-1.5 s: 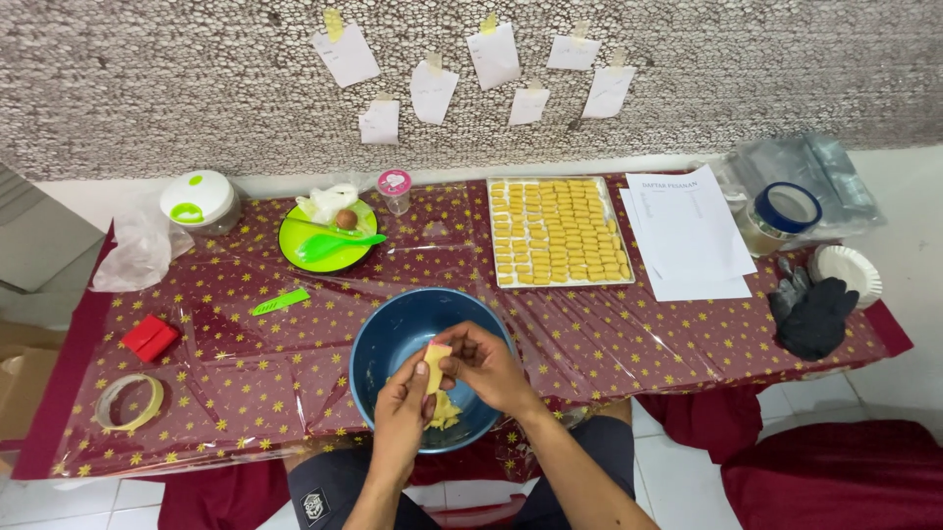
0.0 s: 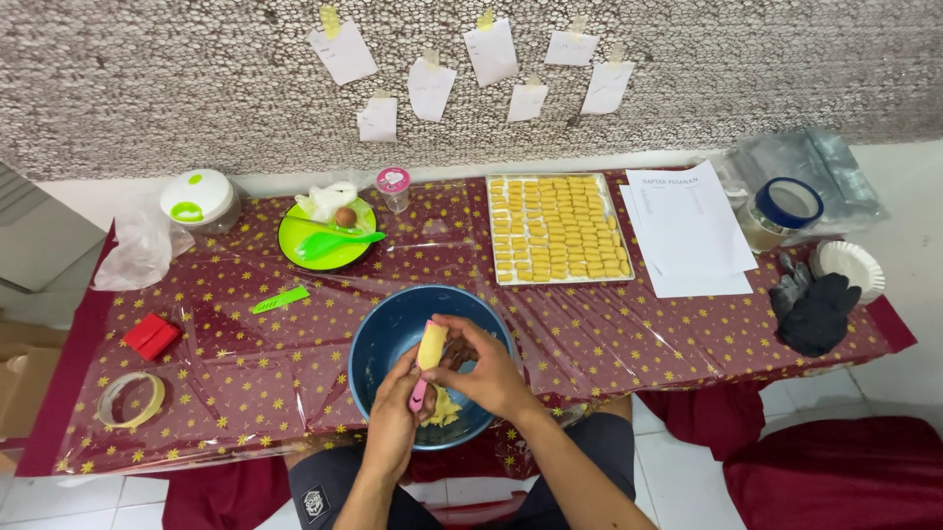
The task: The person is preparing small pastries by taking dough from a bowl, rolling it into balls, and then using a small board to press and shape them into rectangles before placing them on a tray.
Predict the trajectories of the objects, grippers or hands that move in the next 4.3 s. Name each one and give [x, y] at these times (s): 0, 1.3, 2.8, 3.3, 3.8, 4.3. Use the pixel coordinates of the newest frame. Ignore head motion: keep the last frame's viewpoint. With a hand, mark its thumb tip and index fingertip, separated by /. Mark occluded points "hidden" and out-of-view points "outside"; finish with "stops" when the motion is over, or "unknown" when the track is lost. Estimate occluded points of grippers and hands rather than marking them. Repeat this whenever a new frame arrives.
pink ridged shaping board: [423, 380] [436, 373] [442, 375] stops
small yellow dough piece: [432, 346] [443, 344] [459, 347] [450, 361] stops
left hand: [416, 371]/[427, 341] [427, 386]/[434, 342] [425, 388]/[437, 348] [424, 388]/[442, 351] stops
right hand: [425, 375]/[430, 320] [434, 358]/[440, 329] [438, 349]/[441, 328] [440, 344]/[442, 328] [442, 335]/[440, 331] [447, 331]/[441, 334]

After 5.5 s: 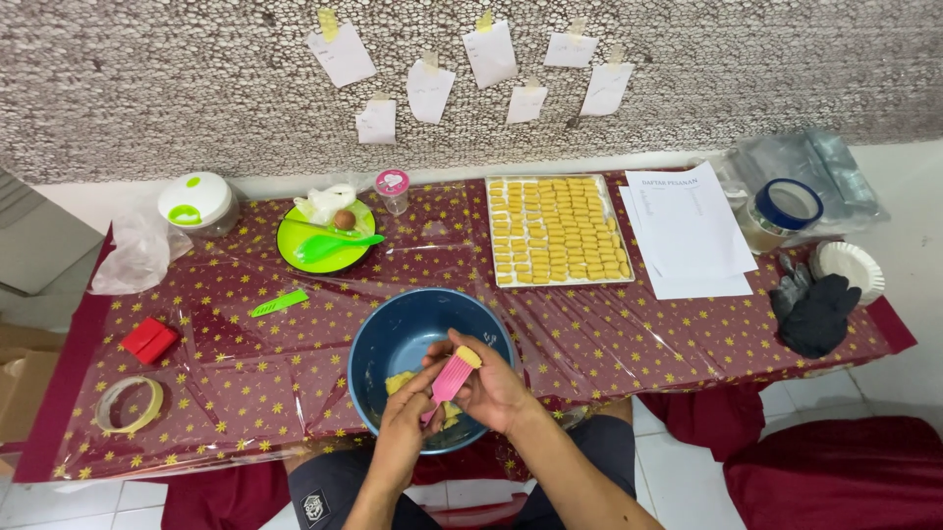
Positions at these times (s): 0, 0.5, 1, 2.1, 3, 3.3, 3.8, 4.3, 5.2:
pink ridged shaping board: [448, 380] [443, 369] [438, 363] [425, 376] [419, 356] [402, 321] [408, 320] [431, 342] [444, 343]
left hand: [429, 397]/[451, 358] [427, 389]/[444, 349] [420, 387]/[435, 346] [412, 394]/[419, 359] [408, 380]/[415, 343] [393, 348]/[390, 312] [407, 358]/[427, 334] [430, 397]/[434, 363] [440, 399]/[438, 372]
right hand: [451, 333]/[431, 352] [456, 348]/[451, 335] [582, 263]/[581, 252] [612, 211]/[613, 206] [564, 219]/[563, 209] [458, 350]/[452, 340] [445, 397]/[431, 377] [428, 402]/[433, 389] [436, 391]/[433, 385]

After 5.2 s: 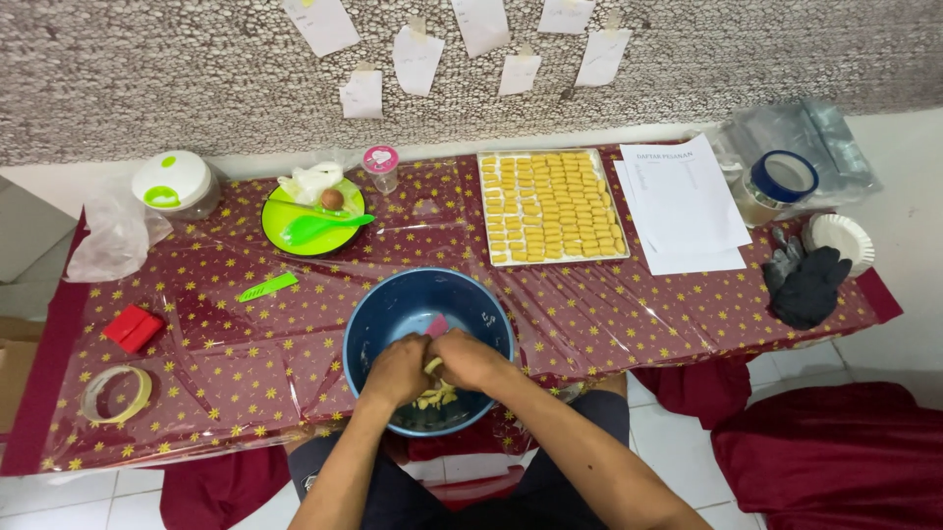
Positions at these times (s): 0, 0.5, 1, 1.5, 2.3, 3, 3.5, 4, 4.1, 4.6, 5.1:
pink ridged shaping board: [436, 327] [436, 332] [418, 307] [392, 301] [431, 310] [416, 315] [398, 303] [431, 318] [401, 303] [423, 317] [448, 328]
small yellow dough piece: [433, 364] [435, 363] [452, 350] [434, 382] hidden hidden hidden hidden hidden hidden hidden
left hand: [433, 384]/[430, 356] [431, 377]/[428, 367] [414, 341]/[430, 334] [377, 324]/[398, 299] [389, 335]/[443, 299] [384, 330]/[441, 299] [353, 333]/[424, 289] [390, 342]/[438, 298] [361, 321]/[430, 290] [388, 332]/[442, 306] [382, 341]/[428, 300]
right hand: [429, 375]/[426, 370] [429, 376]/[431, 370] [459, 355]/[453, 338] [397, 392]/[386, 368] [384, 392]/[349, 313] [380, 452]/[338, 360] [385, 467]/[337, 354] [385, 439]/[353, 336] [378, 475]/[330, 382] [382, 458]/[338, 373] [375, 440]/[343, 334]

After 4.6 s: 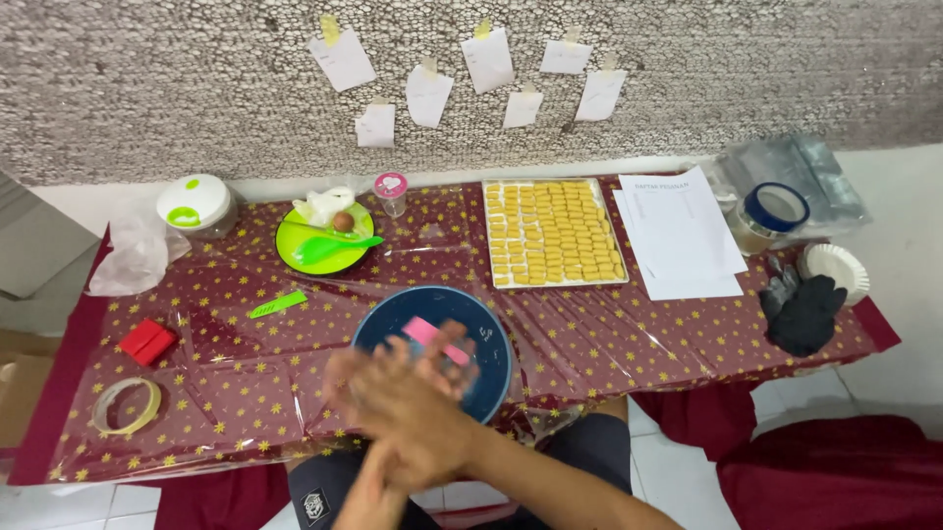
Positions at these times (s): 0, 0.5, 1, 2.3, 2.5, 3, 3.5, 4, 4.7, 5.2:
pink ridged shaping board: [429, 336] [453, 346] [409, 326] [402, 333] [400, 335] [428, 346] [441, 353] [453, 353] stops
small yellow dough piece: hidden hidden hidden [427, 399] [412, 393] [457, 361] [444, 370] stops
left hand: [394, 349]/[447, 325] [390, 356]/[434, 319] [356, 345]/[432, 306] [397, 346]/[454, 329] [371, 344]/[432, 317] [437, 378]/[414, 342] [434, 367]/[446, 374] [439, 366]/[455, 380] [446, 372]/[452, 375] [449, 372]/[458, 371]
right hand: [387, 470]/[346, 386] [381, 450]/[354, 347] [392, 466]/[363, 354] [446, 356]/[403, 334] [417, 394]/[411, 376] [456, 371]/[450, 354] [445, 374]/[436, 356] [447, 368]/[447, 332] [444, 363]/[441, 328] [446, 359]/[442, 333]

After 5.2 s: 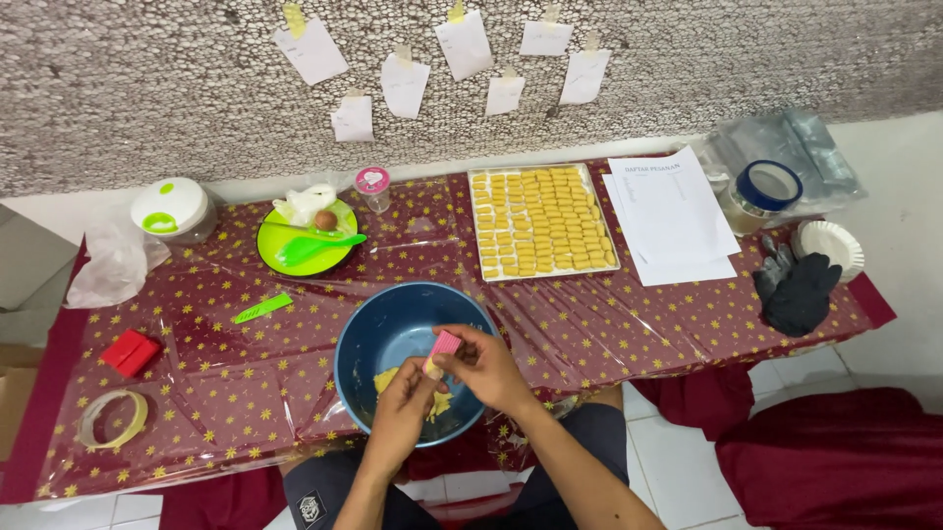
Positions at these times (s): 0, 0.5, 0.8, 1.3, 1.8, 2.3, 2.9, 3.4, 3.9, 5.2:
left hand: [437, 372]/[447, 370] [430, 367]/[441, 379] [439, 371]/[445, 375] [426, 368]/[421, 354] [430, 366]/[438, 364] [437, 371]/[440, 368] [439, 370]/[441, 361] [443, 369]/[448, 365] [433, 369]/[437, 354] [433, 369]/[436, 353]

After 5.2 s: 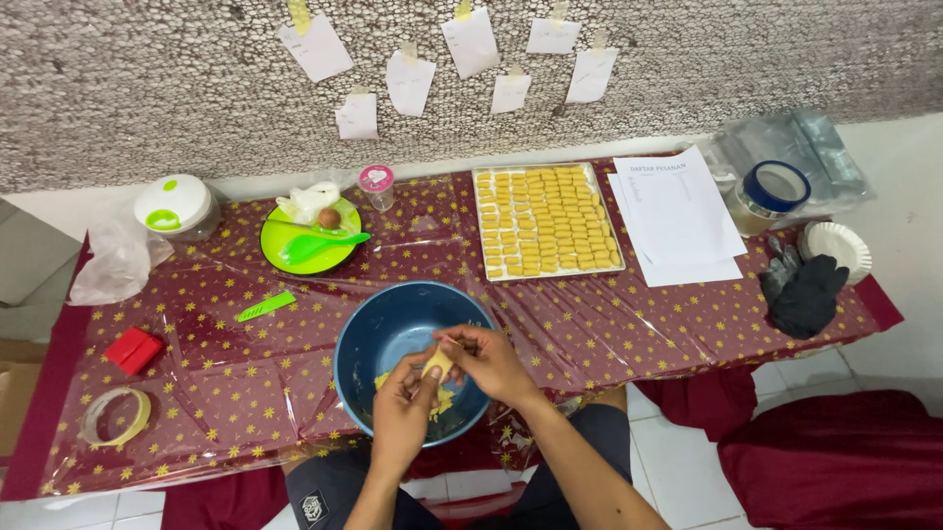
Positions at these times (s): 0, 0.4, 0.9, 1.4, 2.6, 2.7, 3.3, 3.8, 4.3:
pink ridged shaping board: [438, 361] [433, 357] [434, 365] [432, 368] [433, 370] [432, 371] [432, 372] [427, 363] [414, 372]
small yellow dough piece: [438, 362] [431, 360] [435, 362] [434, 365] [435, 368] [433, 368] [434, 369] [429, 353] [416, 350]
left hand: [436, 369]/[439, 353] [439, 369]/[437, 353] [439, 372]/[435, 343] [432, 373]/[438, 353] [431, 382]/[435, 347] [430, 381]/[432, 345] [428, 372]/[438, 367] [414, 361]/[429, 365] [387, 354]/[429, 353]
right hand: [441, 348]/[431, 340] [442, 351]/[432, 339] [442, 341]/[441, 350] [443, 343]/[444, 360] [437, 345]/[439, 350] [436, 344]/[437, 350] [434, 345]/[436, 356] [421, 371]/[417, 350] [419, 364]/[425, 324]

